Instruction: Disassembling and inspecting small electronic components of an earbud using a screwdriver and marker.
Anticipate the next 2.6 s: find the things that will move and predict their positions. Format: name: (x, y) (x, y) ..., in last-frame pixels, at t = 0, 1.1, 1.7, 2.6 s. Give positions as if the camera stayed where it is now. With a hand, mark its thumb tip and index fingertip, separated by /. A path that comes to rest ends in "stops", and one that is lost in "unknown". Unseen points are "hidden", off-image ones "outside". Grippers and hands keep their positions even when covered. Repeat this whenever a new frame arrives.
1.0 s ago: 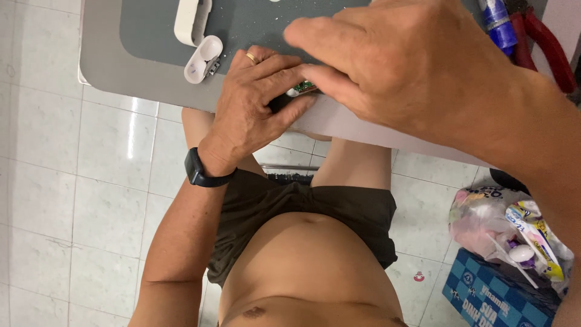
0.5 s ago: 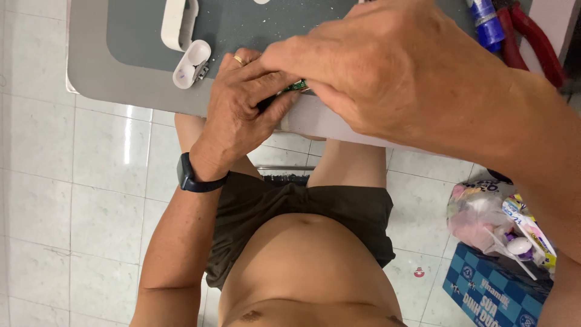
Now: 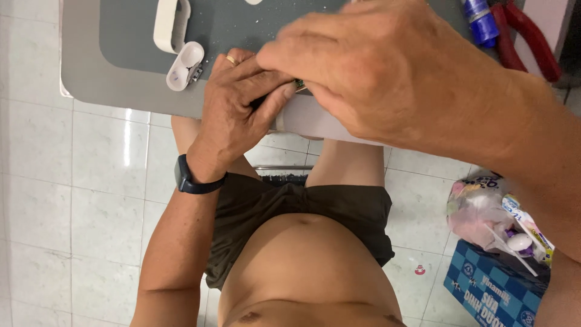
small metal screwdriver: (302, 88) hidden (301, 73) hidden
right hand: (300, 52)/(308, 74) (291, 51)/(304, 62) (300, 41)/(272, 42) (285, 53)/(286, 41)

